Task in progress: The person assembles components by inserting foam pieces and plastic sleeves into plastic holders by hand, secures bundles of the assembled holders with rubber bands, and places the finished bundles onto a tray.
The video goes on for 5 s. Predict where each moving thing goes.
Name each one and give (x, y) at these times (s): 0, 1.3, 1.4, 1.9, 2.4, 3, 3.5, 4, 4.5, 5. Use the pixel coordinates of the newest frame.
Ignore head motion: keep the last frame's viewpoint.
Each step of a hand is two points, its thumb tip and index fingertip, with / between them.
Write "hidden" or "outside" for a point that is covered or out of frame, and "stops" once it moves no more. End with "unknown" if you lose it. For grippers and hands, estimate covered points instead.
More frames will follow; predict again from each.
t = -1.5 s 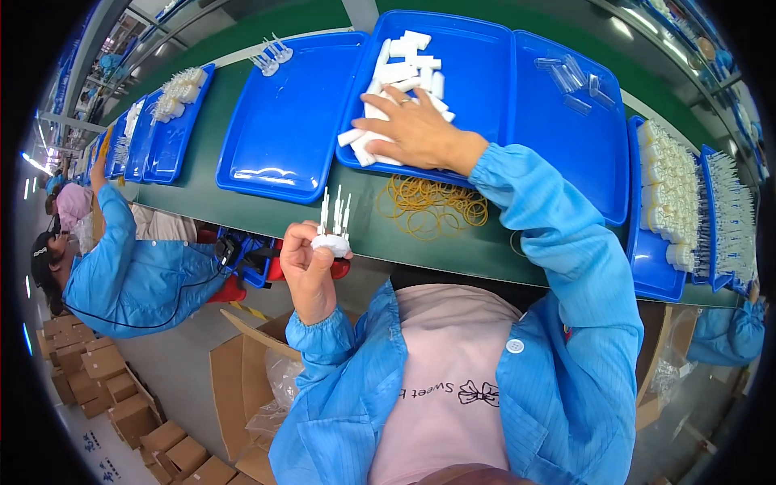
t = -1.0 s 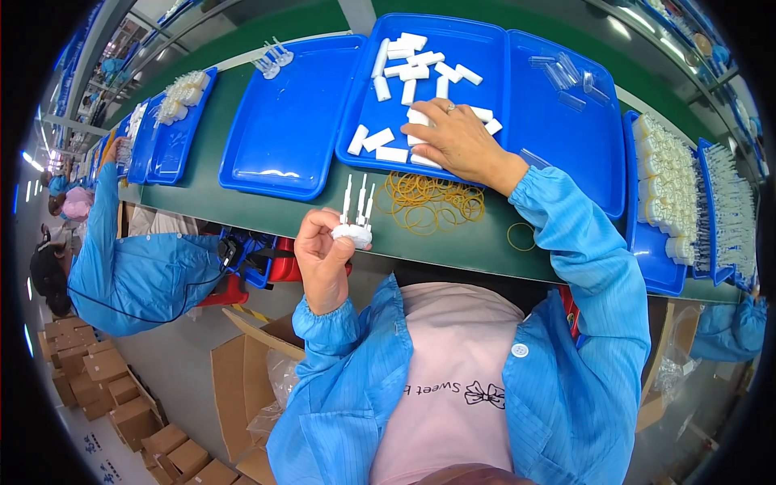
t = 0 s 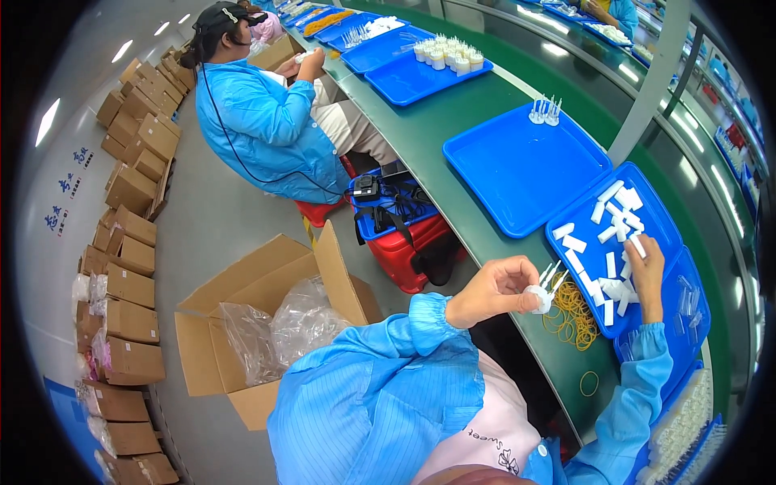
white pronged plastic holder: (543, 292) (560, 304) (559, 304) (560, 305) (563, 314) (564, 358) (570, 375) stops
white foam piece: hidden hidden hidden hidden (638, 368) (638, 392) (615, 382) stops
left hand: (538, 301)/(535, 289) (556, 313)/(551, 300) (556, 313)/(550, 301) (557, 313)/(551, 300) (558, 324)/(555, 308) (554, 363)/(562, 356) (564, 377)/(570, 377) stops
right hand: (629, 244)/(633, 242) (584, 365)/(593, 343) (583, 364)/(593, 343) (592, 364)/(605, 343) (641, 365)/(639, 348) (652, 390)/(641, 382) (629, 379)/(617, 379) stops

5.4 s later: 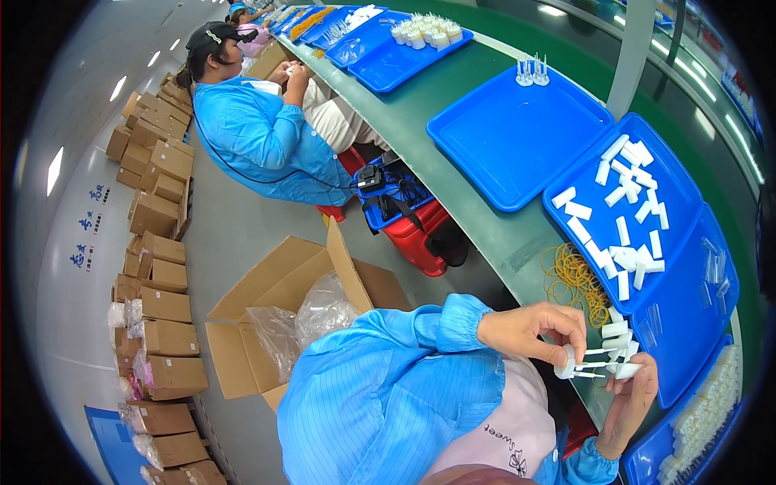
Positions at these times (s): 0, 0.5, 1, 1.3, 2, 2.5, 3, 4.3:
white pronged plastic holder: (574, 364) (574, 363) (574, 372) (567, 365) (569, 371) (579, 347) (577, 360) (581, 377)
white foam piece: (628, 371) (621, 380) (611, 378) (583, 375) (579, 379) (588, 349) (586, 363) hidden
white foam piece: hidden hidden hidden hidden (638, 356) (638, 356) (635, 359) (604, 379)
left hand: (568, 367)/(575, 366) (565, 371)/(573, 367) (565, 379)/(571, 376) (552, 369)/(573, 356) (558, 375)/(584, 337) (565, 345)/(582, 324) (563, 351)/(577, 347) (566, 376)/(591, 361)
right hand: (649, 365)/(633, 359) (638, 376)/(627, 370) (631, 371)/(622, 371) (599, 373)/(597, 368) (592, 379)/(589, 366) (623, 362)/(635, 354) (632, 368)/(642, 361) (603, 380)/(610, 383)

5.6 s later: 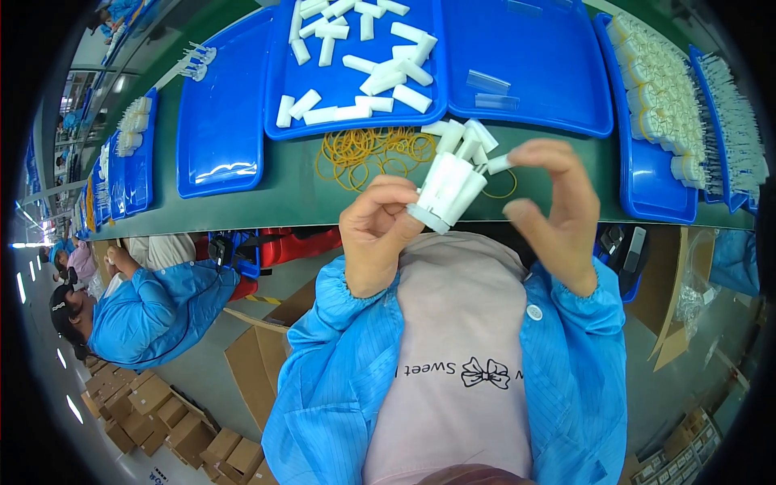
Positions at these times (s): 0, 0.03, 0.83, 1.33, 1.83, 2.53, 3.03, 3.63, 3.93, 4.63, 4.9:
white pronged plastic holder: (441, 199) (440, 198) (412, 181) (460, 210) (463, 218) (472, 222) (474, 228) (463, 206) (441, 191) (441, 192) (456, 204)
white foam piece: (446, 183) (445, 182) (409, 165) hidden hidden hidden hidden hidden hidden hidden hidden
white foam piece: (500, 164) (500, 164) (500, 164) (524, 154) (517, 155) (520, 183) (513, 195) (474, 198) hidden hidden hidden
white foam piece: hidden hidden (481, 136) (481, 136) (481, 136) (481, 136) (481, 136) (481, 136) (474, 135) (490, 131) (511, 149)
left hand: (428, 222)/(421, 199) (423, 219)/(415, 198) (396, 202)/(385, 184) (434, 224)/(436, 205) (436, 229)/(445, 212) (452, 246)/(470, 237) (457, 254)/(458, 228) (444, 229)/(441, 203) (427, 208)/(426, 190) (421, 206)/(424, 190) (431, 221)/(440, 204)
right hand: (495, 213)/(506, 165) (493, 218)/(509, 164) (522, 175)/(522, 150) (533, 160)/(521, 144) (534, 152)/(518, 124) (541, 168)/(524, 152) (529, 184)/(523, 175) (503, 187)/(493, 164) (485, 161)/(492, 143) (509, 147)/(512, 137) (533, 151)/(533, 153)

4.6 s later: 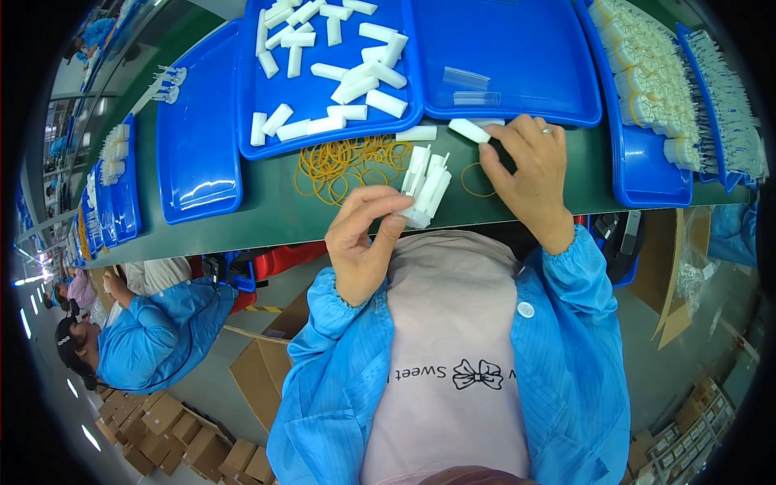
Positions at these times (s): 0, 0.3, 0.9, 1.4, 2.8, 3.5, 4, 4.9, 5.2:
white pronged plastic holder: (423, 201) (439, 213) (451, 242) (449, 232) (424, 200) (437, 213) (447, 223) (451, 232) (453, 240)
white foam piece: (469, 131) (492, 150) (488, 201) (460, 215) (430, 189) hidden hidden hidden hidden
white foam piece: (490, 124) (490, 124) (490, 124) (490, 124) (479, 137) (479, 148) (490, 162) (478, 208) (467, 240)
left hand: (403, 217)/(405, 201) (415, 232)/(422, 215) (428, 262)/(438, 251) (430, 248)/(431, 225) (401, 221)/(396, 205) unknown
right hand: (491, 145)/(493, 135) (516, 149)/(516, 151) (502, 177)/(505, 184) (475, 202)/(471, 206) (499, 167)/(497, 147) (494, 154)/(491, 138) (508, 142)/(492, 154) (492, 180)/(489, 184) (475, 228)/(482, 228)

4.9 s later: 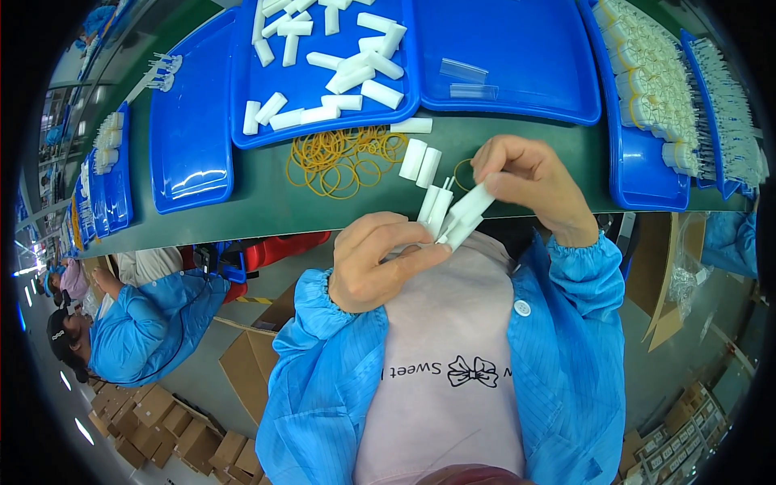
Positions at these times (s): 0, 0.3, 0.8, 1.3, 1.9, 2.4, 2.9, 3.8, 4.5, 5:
white pronged plastic holder: (444, 227) (446, 235) (450, 204) (429, 189) (404, 183) (412, 194) (419, 199) (432, 200) (431, 182) (434, 198)
white foam piece: (473, 204) (460, 236) (457, 207) hidden hidden hidden hidden hidden hidden hidden
clear plastic sleeve: (473, 91) (473, 91) (473, 91) (473, 91) (492, 77) (491, 162) (482, 178) (469, 179) (478, 185) (453, 213)
left hand: (419, 255)/(444, 248) (429, 263)/(439, 253) (450, 270)/(412, 182) (408, 209)/(389, 158) (376, 204)/(368, 162) (389, 221)/(373, 177) (400, 229)/(383, 180) (416, 222)/(410, 171) (421, 217)/(397, 168) (427, 236)/(407, 181)
right hand: (487, 175)/(485, 179) (469, 224)/(476, 224) (474, 199)/(478, 188) (484, 93)/(483, 74) (507, 76)/(493, 75) (484, 152)/(484, 146) (469, 168)/(471, 161) (467, 179)/(466, 169) (496, 181)/(508, 165) (465, 217)/(477, 197)

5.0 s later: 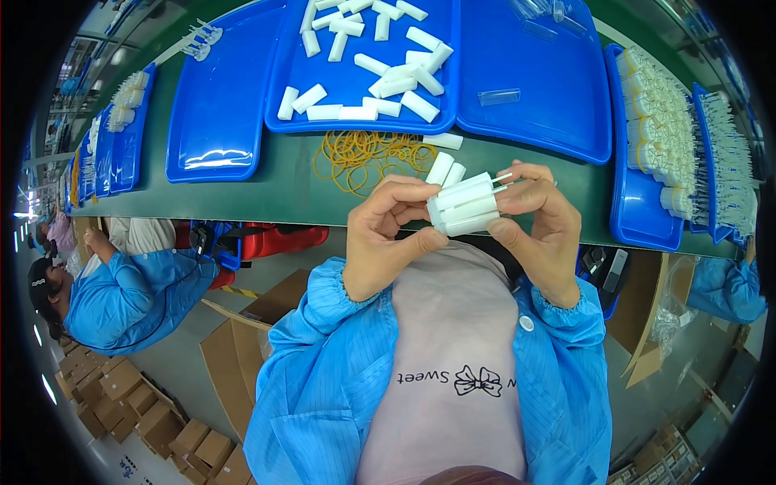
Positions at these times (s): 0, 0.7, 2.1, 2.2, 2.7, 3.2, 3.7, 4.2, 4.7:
white pronged plastic holder: (460, 207) (438, 175) (432, 179) (433, 179) (439, 187) (441, 190) (429, 181) (433, 174) (437, 174)
clear plastic sleeve: (475, 223) (450, 190) (457, 192) (458, 191) (462, 200) (468, 199) (454, 192) stops
clear plastic sleeve: hidden hidden (503, 149) (504, 147) (502, 162) (495, 151) (479, 148) (492, 141) (486, 154)
left hand: (447, 242)/(436, 188) (417, 203)/(415, 156) (418, 219)/(410, 163) (419, 220)/(411, 164) (421, 227)/(418, 170) (418, 227)/(424, 176) (408, 215)/(410, 162) (409, 202)/(396, 152) (411, 199)/(400, 153)
right hand: (485, 228)/(499, 211) (505, 154)/(515, 102) (501, 143)/(506, 136) (501, 139)/(507, 133) (496, 159)/(503, 150) (491, 147)/(493, 136) (488, 150)/(484, 136) (507, 132)/(504, 102) (506, 150)/(509, 131)

